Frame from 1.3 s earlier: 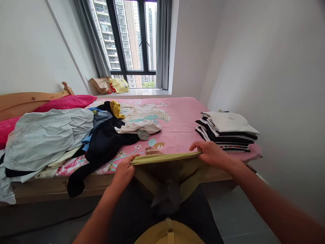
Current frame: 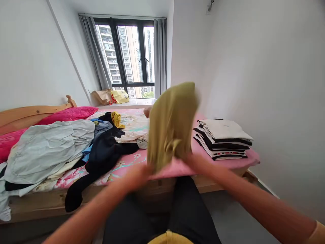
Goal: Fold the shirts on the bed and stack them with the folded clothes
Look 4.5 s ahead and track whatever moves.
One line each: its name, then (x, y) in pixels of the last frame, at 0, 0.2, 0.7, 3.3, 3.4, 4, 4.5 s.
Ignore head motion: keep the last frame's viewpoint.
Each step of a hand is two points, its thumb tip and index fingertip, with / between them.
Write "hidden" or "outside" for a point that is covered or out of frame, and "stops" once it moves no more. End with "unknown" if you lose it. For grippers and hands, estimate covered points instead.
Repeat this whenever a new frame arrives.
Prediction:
olive green shirt with grey and pink sleeves: (169, 167) (174, 192) (177, 167) (180, 173) (178, 170) (180, 171) (180, 174)

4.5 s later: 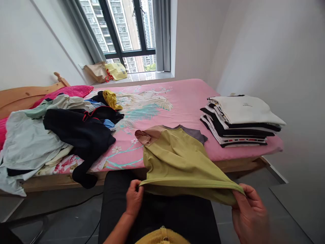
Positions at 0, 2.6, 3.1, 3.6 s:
olive green shirt with grey and pink sleeves: (178, 163) hidden (190, 119) (141, 137)

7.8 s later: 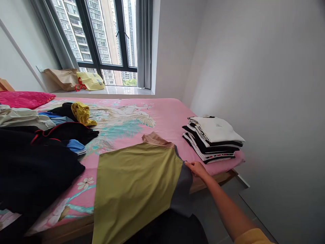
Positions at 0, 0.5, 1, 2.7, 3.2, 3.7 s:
olive green shirt with grey and pink sleeves: (140, 186) (143, 189) (147, 187) (164, 116) (146, 154) (147, 166)
right hand: (186, 163)/(190, 168) (189, 180)/(190, 185) (193, 203)/(192, 204) unknown

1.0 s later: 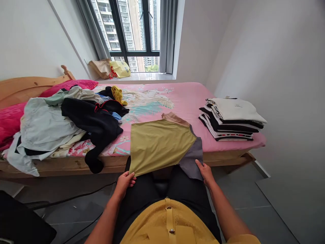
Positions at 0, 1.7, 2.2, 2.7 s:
olive green shirt with grey and pink sleeves: (162, 144) (177, 85) (163, 122) (163, 131)
left hand: (137, 172)/(133, 175) (113, 66)/(116, 65) (137, 131)/(136, 133) (136, 145)/(135, 147)

